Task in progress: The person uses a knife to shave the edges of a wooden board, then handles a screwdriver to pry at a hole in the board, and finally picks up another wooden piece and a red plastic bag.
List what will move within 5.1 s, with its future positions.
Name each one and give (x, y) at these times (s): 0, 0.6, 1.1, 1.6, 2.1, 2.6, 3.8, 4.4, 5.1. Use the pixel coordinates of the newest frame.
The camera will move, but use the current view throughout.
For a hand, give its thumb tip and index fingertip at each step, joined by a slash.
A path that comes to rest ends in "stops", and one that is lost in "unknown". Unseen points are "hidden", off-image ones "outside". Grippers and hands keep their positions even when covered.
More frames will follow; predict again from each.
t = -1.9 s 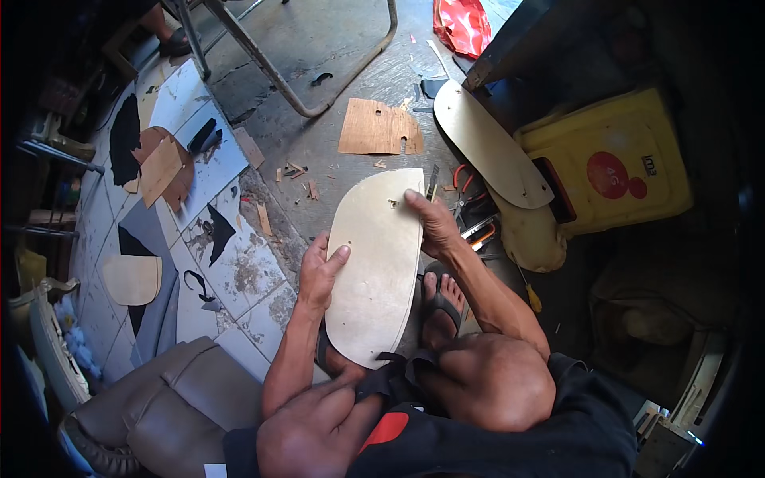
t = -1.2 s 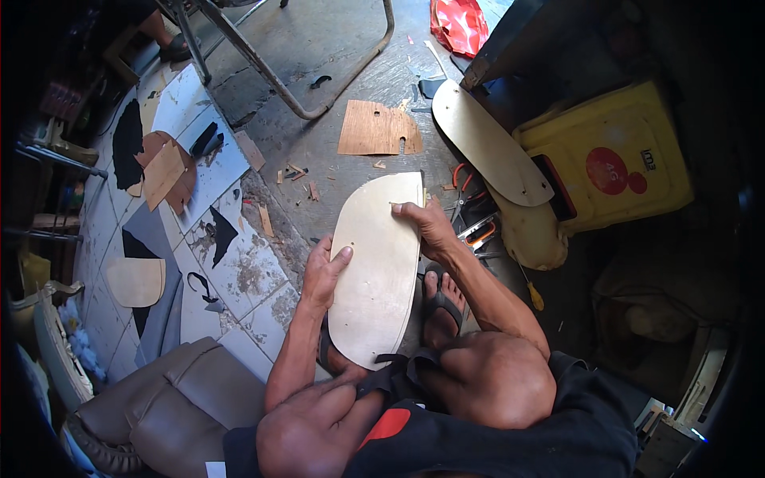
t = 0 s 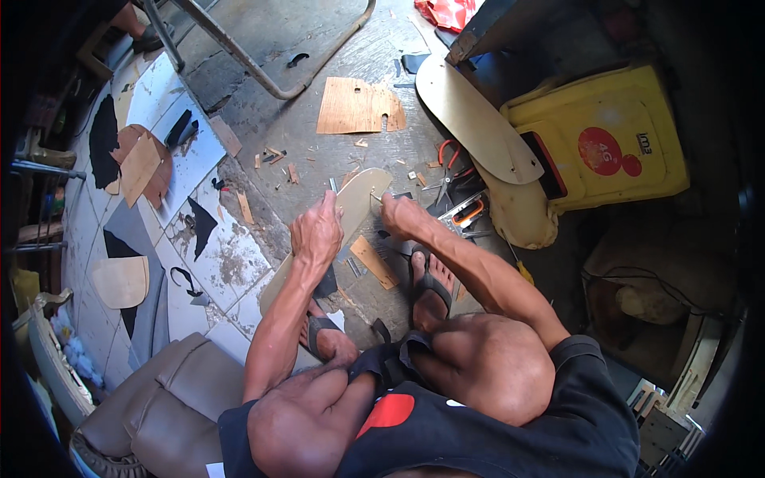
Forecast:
yellow utility knife: (381, 201) (373, 200) (381, 200) (381, 198) (384, 199) (379, 199) (383, 199) (378, 194) (409, 181)
right hand: (389, 214)/(392, 209) (381, 206)/(383, 206) (380, 208)/(389, 207) (380, 206)/(390, 206) (382, 203)/(391, 207) (377, 203)/(387, 207) (383, 202)/(393, 204) (390, 201)/(386, 194) (381, 193)/(401, 173)

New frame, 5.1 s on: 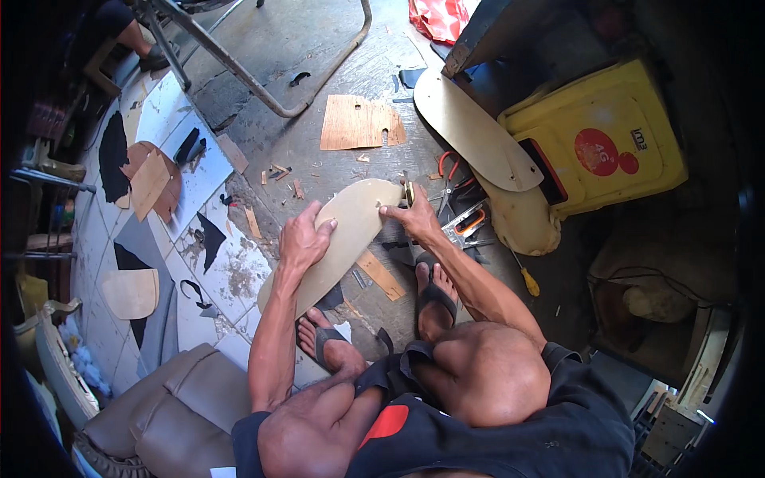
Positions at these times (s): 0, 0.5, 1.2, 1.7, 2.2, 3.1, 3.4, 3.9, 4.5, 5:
pale curved plywood board with a cut-out hole: (336, 244) (333, 273) (330, 270) (343, 266) (345, 267) (344, 274) stops
yellow utility knife: (409, 195) (413, 192) (416, 180) (403, 196) (412, 189) (404, 198) (403, 199) (408, 201) stops
left hand: (332, 224)/(322, 215) (309, 243)/(303, 235) (302, 241)/(294, 236) (313, 242)/(308, 239) (316, 241)/(313, 238) (316, 249)/(312, 244) (317, 248)/(314, 244) stops
right hand: (382, 208)/(401, 188) (414, 200)/(412, 187) (384, 193)/(387, 189) (374, 203)/(369, 198) (394, 187)/(384, 200) (377, 222)/(377, 219) (380, 223)/(377, 218) (383, 225)/(384, 222) stops

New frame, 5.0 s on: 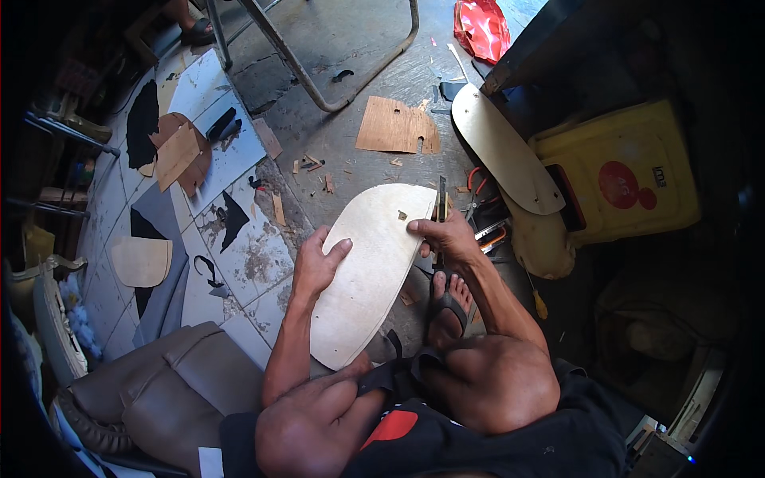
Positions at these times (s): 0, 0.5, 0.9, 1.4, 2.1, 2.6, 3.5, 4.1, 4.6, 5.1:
pale curved plywood board with a cut-out hole: (369, 272) (369, 273) (367, 272) (368, 274) (367, 268) (368, 271) (351, 264) (350, 255) (355, 255) (359, 256)
yellow utility knife: (442, 208) (441, 209) (439, 208) (438, 210) (446, 204) (448, 204) (438, 201) (398, 249) stops
left hand: (349, 243)/(342, 237) (348, 245)/(341, 238) (347, 243)/(341, 237) (349, 244)/(342, 240) (349, 237)/(343, 232) (349, 240)/(344, 235) (342, 230)/(335, 218) (350, 235)/(334, 227) (354, 237)/(338, 230) (355, 238)/(341, 232)
right hand: (413, 225)/(412, 223) (413, 224)/(411, 222) (410, 223)/(408, 223) (411, 228)/(411, 228) (419, 220)/(419, 220) (417, 221)/(415, 214) (425, 203)/(424, 204) (391, 228)/(386, 242) (392, 227)/(388, 235) (388, 228)/(393, 246)

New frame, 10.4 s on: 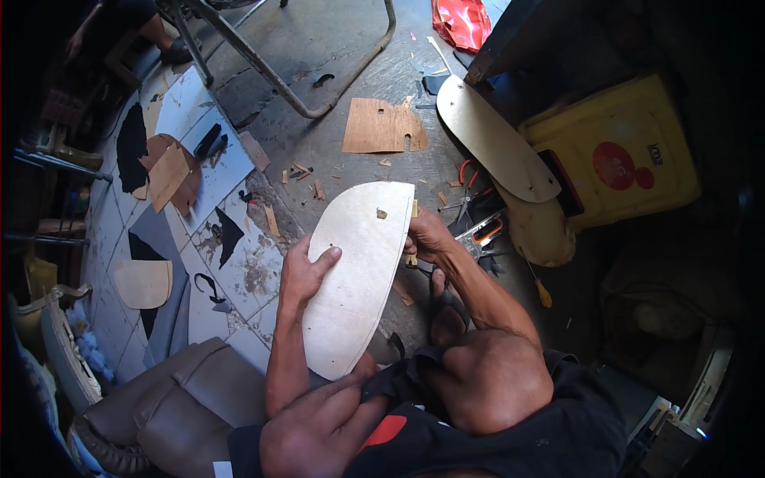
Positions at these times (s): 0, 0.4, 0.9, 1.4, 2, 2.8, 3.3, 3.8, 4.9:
pale curved plywood board with a cut-out hole: (356, 276) (357, 277) (361, 275) (359, 278) (349, 275) (271, 291) (262, 309) (232, 293) (306, 272)
yellow utility knife: (412, 233) (418, 219) (428, 215) (424, 214) (406, 210) (456, 190) stops
left hand: (337, 251)/(330, 238) (338, 252)/(330, 240) (341, 249)/(335, 239) (342, 255)/(334, 238) (329, 245)/(325, 236) (234, 265)/(238, 263) (222, 291)/(225, 287) (318, 384)/(313, 353) (385, 413)/(402, 395)
right hand: (388, 219)/(384, 217) (396, 221)/(388, 221) (407, 218)/(398, 224) (399, 219)/(394, 221) (381, 211)/(379, 220) (332, 211)/(322, 201) (423, 202)/(426, 185) (405, 241)/(402, 229) (482, 254)/(479, 237)

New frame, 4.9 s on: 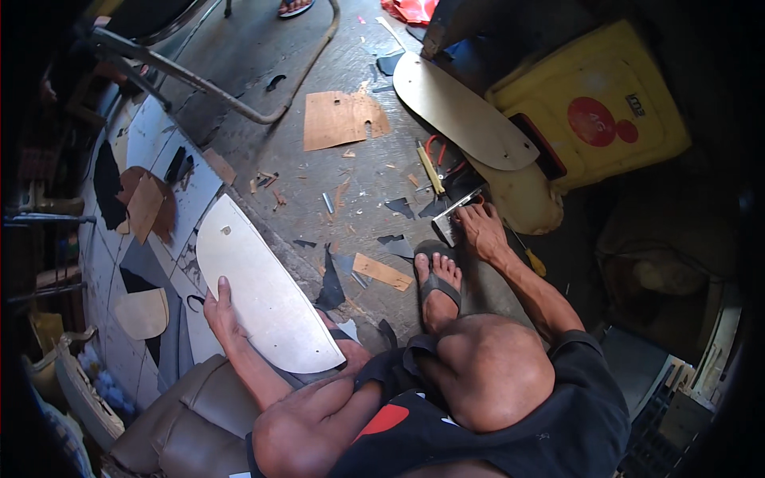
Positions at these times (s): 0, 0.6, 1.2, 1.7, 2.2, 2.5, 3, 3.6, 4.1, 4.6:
pale curved plywood board with a cut-out hole: (261, 290) (279, 277) (267, 285) (293, 277) (286, 251) (305, 251) (300, 266) (309, 265) (311, 266) (303, 262)
metal staple gun with orange handle: (458, 215) (516, 254) stops
pale curved plywood board with small drilled holes: (463, 114) (463, 114) (469, 139) stops
left hand: (359, 419)/(371, 400) (366, 426)/(386, 395) (277, 315)/(271, 297) (263, 259)/(263, 260) (248, 239)/(252, 228) (274, 242)/(269, 225) (269, 256)/(268, 242) (278, 250)/(274, 232) (280, 251)/(279, 243) (275, 233)/(271, 229)
right hand: (465, 231)/(459, 213) (503, 218)/(504, 197) (494, 188)/(493, 179) (405, 76)/(403, 74) (419, 103)/(415, 99) (391, 164)/(383, 165) (366, 189)/(361, 187) (369, 190)/(363, 183) (377, 201)/(376, 201) (418, 208)/(419, 200)

